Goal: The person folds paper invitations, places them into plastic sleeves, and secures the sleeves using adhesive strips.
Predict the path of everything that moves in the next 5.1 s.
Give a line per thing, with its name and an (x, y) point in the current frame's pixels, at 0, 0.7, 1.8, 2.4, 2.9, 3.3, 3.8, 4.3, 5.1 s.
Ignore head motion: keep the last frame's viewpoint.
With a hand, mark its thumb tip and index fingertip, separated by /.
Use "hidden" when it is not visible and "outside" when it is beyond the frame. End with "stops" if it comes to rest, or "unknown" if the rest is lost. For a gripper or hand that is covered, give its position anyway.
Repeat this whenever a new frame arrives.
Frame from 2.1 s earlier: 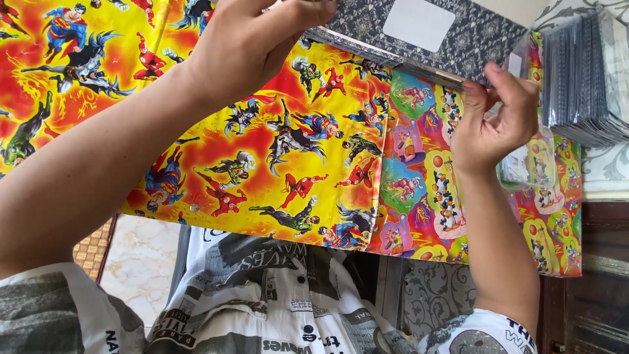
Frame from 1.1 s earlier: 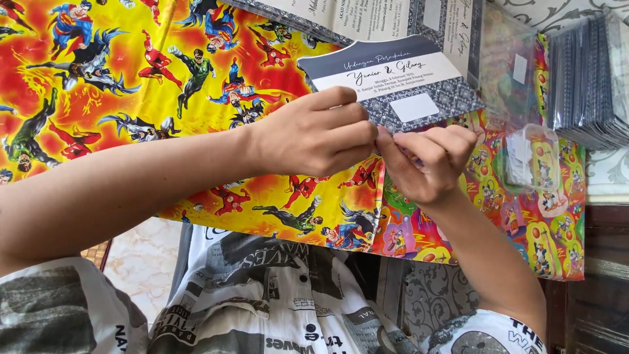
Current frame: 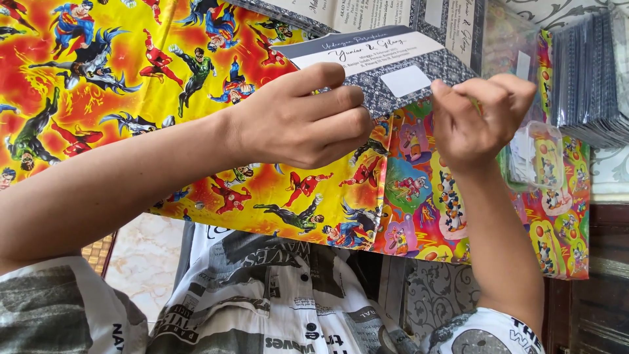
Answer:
navy and cream invitation card: (374, 69) (377, 63) (309, 82) (430, 16) (329, 69) (328, 67) (399, 54) (389, 91) (451, 60)
left hand: (373, 129)/(355, 125) (369, 86)/(345, 91) (380, 150)/(374, 136) (345, 30)/(324, 41) (367, 100)/(361, 101) (372, 115)/(362, 116) (353, 51)/(334, 59) (374, 122)/(361, 121) (348, 46)/(328, 37)
right hand: (434, 84)/(433, 85) (474, 74)/(465, 80) (384, 133)/(385, 132) (525, 80)/(530, 84) (400, 126)/(400, 127) (405, 119)/(403, 118) (480, 89)/(489, 83) (398, 111)/(399, 112) (561, 79)/(566, 73)

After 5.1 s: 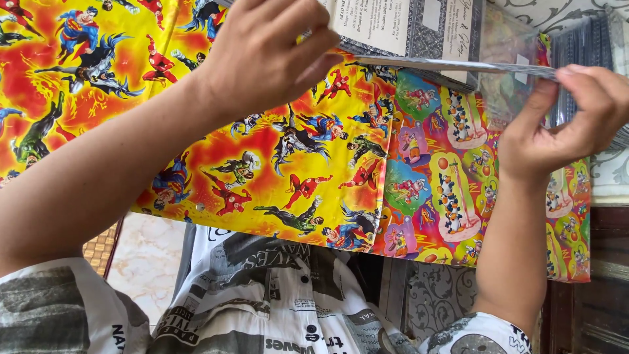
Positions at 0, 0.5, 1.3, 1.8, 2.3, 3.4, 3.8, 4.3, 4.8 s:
navy and cream invitation card: (447, 65) (478, 67) (479, 65) (476, 65) (406, 88) (346, 132) (345, 116) stops
right hand: (555, 83)/(560, 77) (604, 94)/(612, 79) (601, 89)/(617, 75) (597, 86)/(615, 73) (488, 76)/(485, 67) (398, 119)/(401, 93) (396, 118)/(394, 108) (373, 150)/(375, 146) (350, 151)/(348, 143)

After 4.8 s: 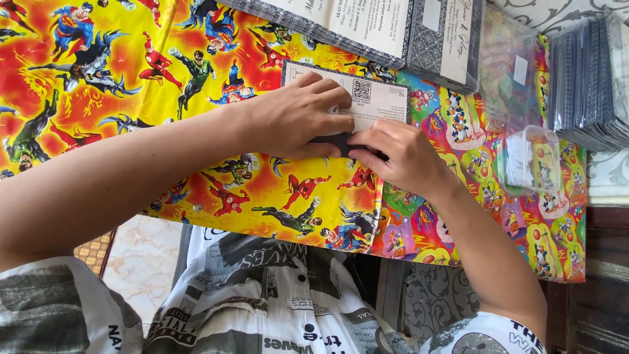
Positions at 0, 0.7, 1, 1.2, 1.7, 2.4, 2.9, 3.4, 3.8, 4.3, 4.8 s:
navy and cream invitation card: (344, 110) (345, 111) (351, 104) (351, 104) (353, 109) (351, 109) (350, 108) (345, 104) (344, 110) (335, 147) (320, 139)
left hand: (341, 152)/(351, 130) (343, 158)/(342, 137) (335, 148)/(338, 134) (341, 147)/(340, 131) (315, 141)/(340, 127) (313, 141)/(326, 103) (346, 147)/(335, 101) (308, 134)/(333, 89) (326, 152)/(327, 110) (340, 196)/(335, 163) (347, 176)/(338, 138)
right hand: (350, 150)/(347, 142) (346, 156)/(349, 143) (347, 154)/(351, 139) (346, 148)/(350, 137) (357, 158)/(375, 160) (399, 170)/(418, 167) (359, 155)/(378, 152) (390, 170)/(408, 170) (371, 155)/(390, 155) (347, 184)/(371, 170) (359, 132)/(358, 115)

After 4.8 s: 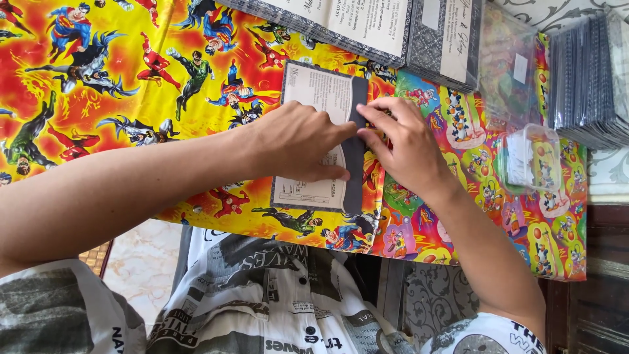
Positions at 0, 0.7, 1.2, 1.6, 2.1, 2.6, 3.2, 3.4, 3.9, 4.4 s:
left hand: (347, 175)/(338, 136) (351, 160)/(357, 83) (352, 174)/(334, 123) (348, 177)/(338, 120) (345, 180)/(338, 125) (344, 207)/(352, 149) (345, 209)/(346, 140) (345, 210)/(346, 142) (349, 202)/(340, 130) (347, 205)/(343, 129)
right hand: (359, 131)/(358, 113) (356, 180)/(363, 185) (365, 167)/(353, 143) (367, 170)/(357, 164) (376, 129)/(369, 125) (374, 110)/(368, 85) (367, 136)/(373, 135) (371, 112)/(369, 91) (363, 144)/(368, 141) (352, 210)/(363, 213)

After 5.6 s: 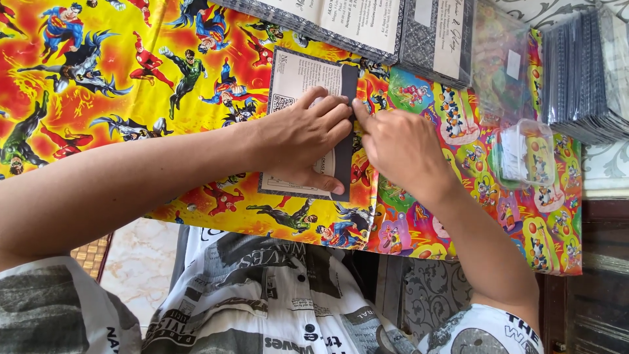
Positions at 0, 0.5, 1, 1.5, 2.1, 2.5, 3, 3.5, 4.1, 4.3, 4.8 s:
navy and cream invitation card: (310, 125) (311, 126) (308, 156) (323, 169) (328, 163) (332, 140) (284, 106) (282, 109) stops
left hand: (344, 196)/(338, 133) (348, 196)/(338, 130) (350, 167)/(333, 120) (331, 128)/(323, 107) (343, 122)/(333, 113) (317, 87)/(300, 82) (262, 52)/(241, 36) (277, 80)/(281, 58) stops
right hand: (367, 128)/(364, 125) (368, 132)/(364, 139) (384, 162)/(378, 176) (362, 147)/(369, 132) (367, 127)/(368, 129) (399, 114)/(402, 119) (466, 96)/(486, 85) (486, 89)/(484, 88) (525, 69)/(512, 74) (519, 72)/(506, 77) (515, 71)/(505, 79)

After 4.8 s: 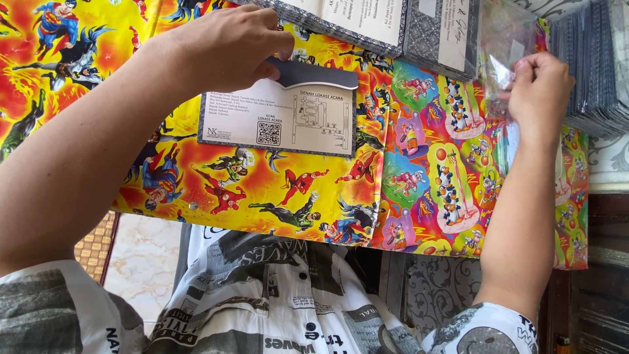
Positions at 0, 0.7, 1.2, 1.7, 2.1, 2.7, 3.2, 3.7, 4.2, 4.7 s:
clear plastic sleeve with white label: (509, 55) (511, 51) (513, 48) (512, 47) (518, 42) (540, 43) (553, 39) (459, 58) (432, 79) (422, 82)
left hand: (274, 75)/(285, 53) (274, 76)/(285, 53) (273, 76)/(285, 52) (274, 77)/(286, 52) (274, 77)/(286, 52) (274, 76)/(285, 52) (278, 75)/(285, 51) (329, 100)/(341, 53) (358, 198)/(367, 142) (350, 147)/(346, 145)
right hand: (522, 62)/(511, 69) (514, 71)/(503, 65) (497, 85)/(505, 60) (494, 89)/(517, 52) (492, 88)/(544, 37) (503, 73)/(586, 31) (591, 41)/(610, 28) (468, 80)/(503, 48) (412, 108)/(418, 92) (427, 89)/(419, 93)

